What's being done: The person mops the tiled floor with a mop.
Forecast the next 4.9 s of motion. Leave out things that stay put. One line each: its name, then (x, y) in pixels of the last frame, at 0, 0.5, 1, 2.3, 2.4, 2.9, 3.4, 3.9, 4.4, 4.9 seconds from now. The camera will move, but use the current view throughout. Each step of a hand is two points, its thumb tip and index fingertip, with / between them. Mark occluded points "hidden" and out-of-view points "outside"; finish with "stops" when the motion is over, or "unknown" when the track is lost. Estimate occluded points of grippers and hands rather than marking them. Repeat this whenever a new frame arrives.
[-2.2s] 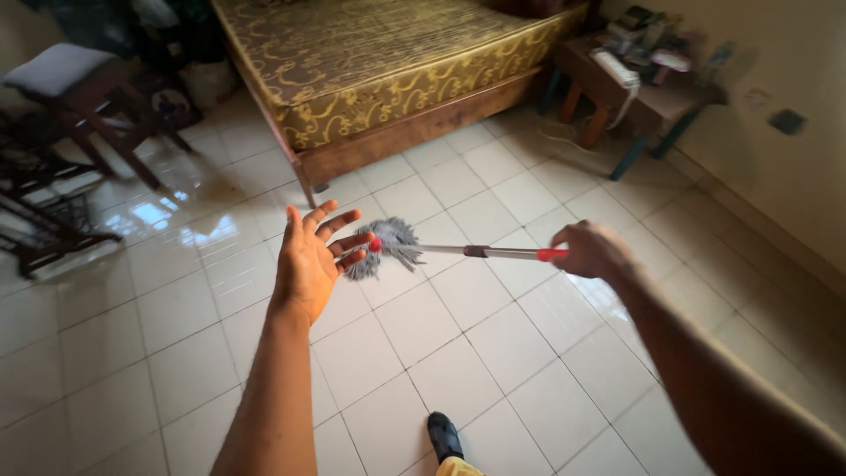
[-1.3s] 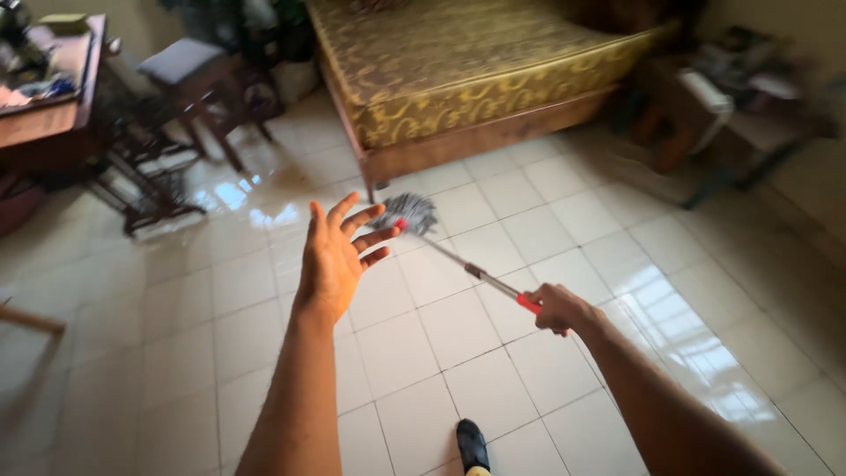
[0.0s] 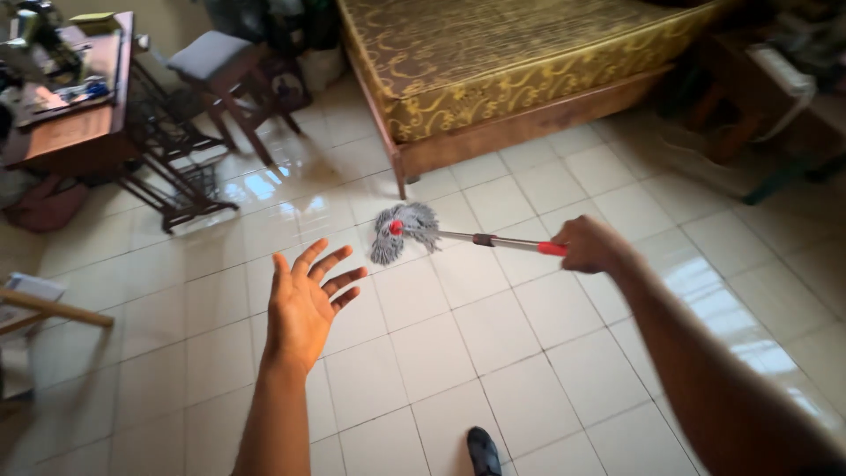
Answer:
grey string mop with red-gripped metal handle: (465, 237) (406, 244) (467, 325) (381, 207) (402, 221) (507, 387) (526, 430) (498, 298) (542, 340) (622, 462)
left hand: (273, 251)/(328, 240) (200, 266)/(262, 252) (193, 229)/(276, 217) (162, 155)/(222, 165) (188, 146)/(248, 160) (264, 168)/(329, 194) (363, 229)/(409, 260) (409, 193)/(452, 223) (459, 189)/(495, 220) (532, 183)/(567, 221)
right hand: (574, 261)/(562, 258) (483, 306)/(488, 303) (638, 404)/(600, 363) (453, 254)/(459, 248) (485, 265)/(497, 263) outside outside (509, 397)/(513, 396) outside outside

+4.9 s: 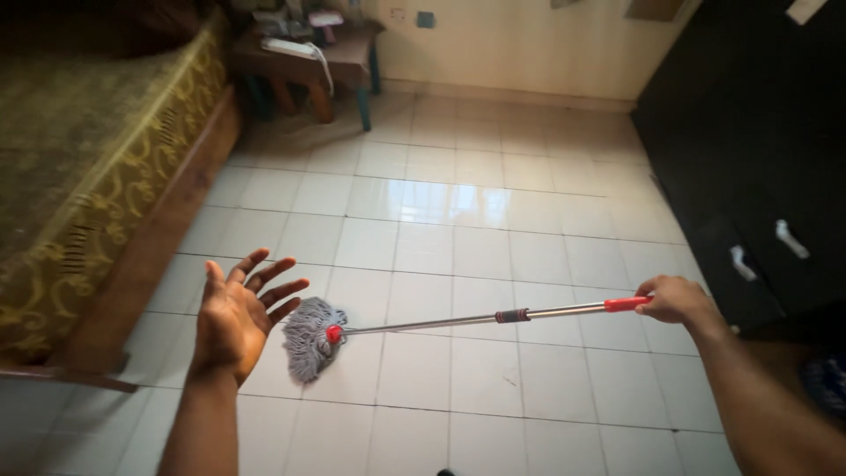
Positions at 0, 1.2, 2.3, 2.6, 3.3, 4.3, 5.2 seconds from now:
grey string mop with red-gripped metal handle: (476, 320) (413, 348) (445, 462) (435, 455) outside (813, 444) (826, 300)
left hand: (202, 256)/(269, 249) (75, 331)/(184, 302) outside outside outside outside outside
right hand: (639, 310)/(641, 296) (559, 350)/(564, 337) outside outside outside outside outside/(843, 387)

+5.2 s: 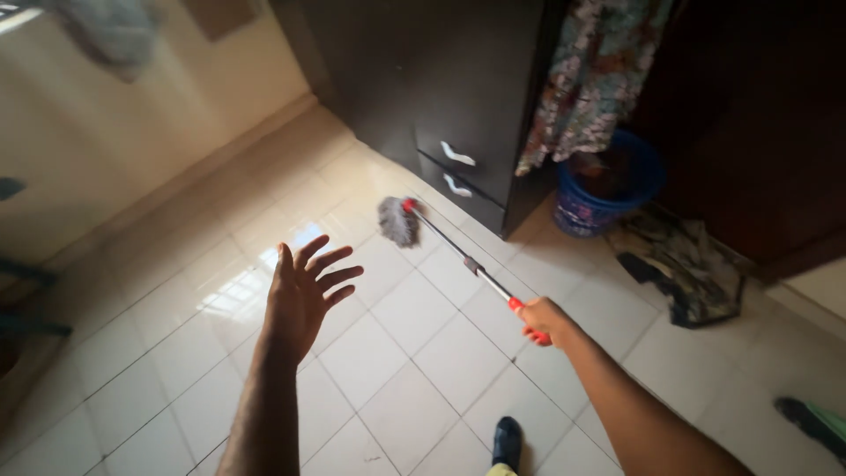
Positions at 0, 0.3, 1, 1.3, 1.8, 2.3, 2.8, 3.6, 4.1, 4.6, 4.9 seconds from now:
grey string mop with red-gripped metal handle: (460, 253) (543, 231) (654, 299) (572, 244) (458, 227) (661, 364) outside (741, 334) outside outside (772, 357)
left hand: (280, 246)/(331, 237) (439, 189)/(463, 202) (761, 391)/(744, 381) (656, 299)/(644, 296) (508, 282)/(504, 273) (734, 455)/(754, 433) outside (727, 393)/(745, 372) outside outside (823, 422)/(806, 404)
right hand: (516, 310)/(517, 318) (671, 263)/(685, 262) outside (816, 230)/(816, 235) (557, 243)/(547, 260) outside outside outside outside outside outside

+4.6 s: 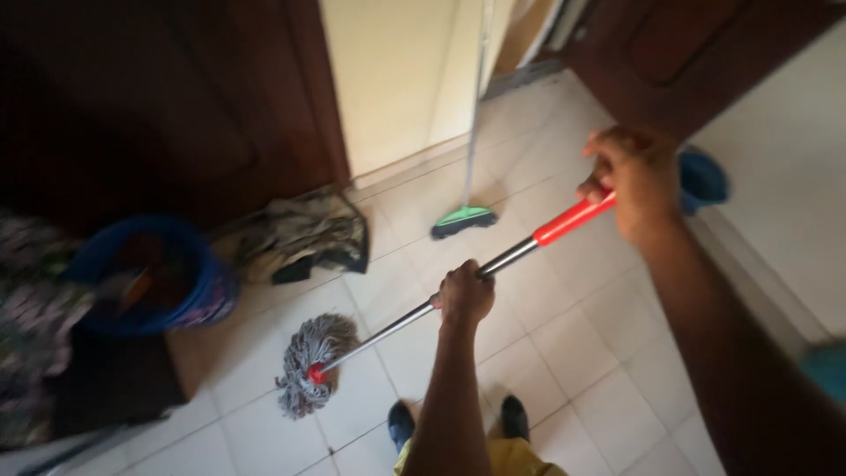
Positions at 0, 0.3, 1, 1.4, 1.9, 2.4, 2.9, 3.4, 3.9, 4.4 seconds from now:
grey string mop with red-gripped metal handle: (423, 311) (378, 377) (566, 303) (494, 395) outside outside outside (595, 413) outside outside
left hand: (487, 278)/(480, 283) (441, 326)/(427, 326) (597, 243)/(585, 246) (557, 311)/(544, 311) outside outside (592, 380)/(580, 361) (655, 342)/(637, 347) (452, 419)/(445, 423) outside
right hand: (594, 142)/(595, 159) (503, 257)/(502, 273) (781, 150)/(769, 159) (661, 222)/(664, 233) outside outside (734, 378)/(724, 394) (806, 289)/(805, 294) (487, 382)/(488, 386) outside

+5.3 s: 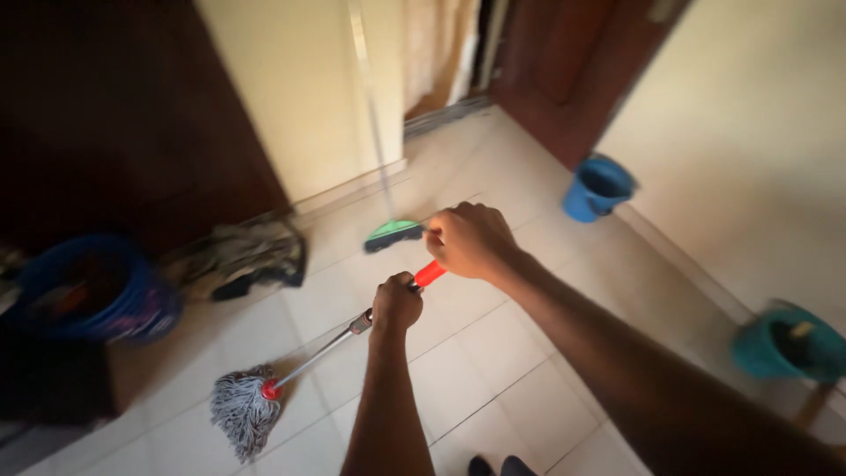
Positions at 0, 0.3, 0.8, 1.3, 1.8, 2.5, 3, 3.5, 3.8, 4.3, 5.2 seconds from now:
grey string mop with red-gripped metal handle: (346, 333) (375, 332) (227, 420) outside outside outside outside outside outside outside outside
left hand: (417, 290)/(416, 287) (439, 285)/(431, 287) (310, 351)/(305, 345) outside outside outside outside outside outside outside outside
right hand: (436, 241)/(451, 250) (454, 212)/(460, 211) (274, 290)/(283, 289) outside (161, 345)/(164, 335) outside (75, 361)/(51, 387) outside outside outside outside

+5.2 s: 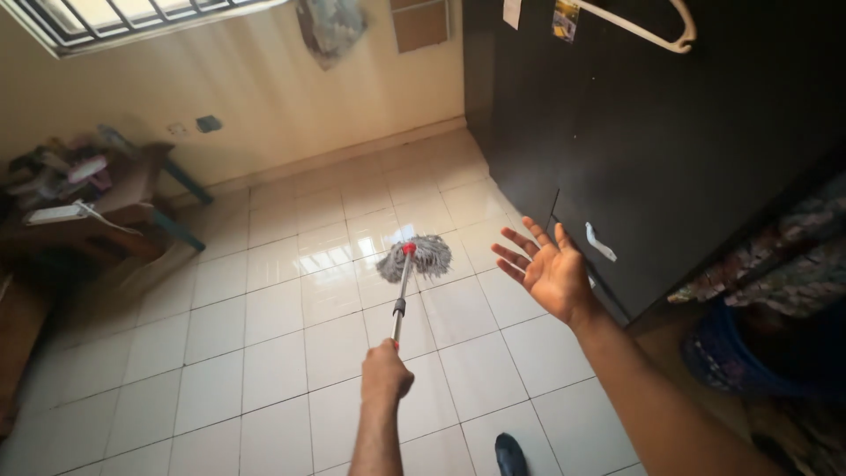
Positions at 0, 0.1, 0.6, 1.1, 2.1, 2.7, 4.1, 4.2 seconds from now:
grey string mop with red-gripped metal handle: (402, 294) (407, 278) (416, 240) (421, 298) (533, 368) (576, 280) (617, 454) outside
left hand: (397, 367)/(395, 352) (405, 350)/(402, 330) (421, 311)/(409, 287) (401, 387)/(399, 373) (487, 467)/(484, 453) (540, 364)/(532, 347) outside outside
right hand: (562, 220)/(524, 215) (552, 205)/(517, 204) (553, 198)/(525, 206) (550, 245)/(518, 247) (743, 362)/(686, 350) (687, 257)/(645, 263) (782, 423)/(716, 417) outside/(741, 470)

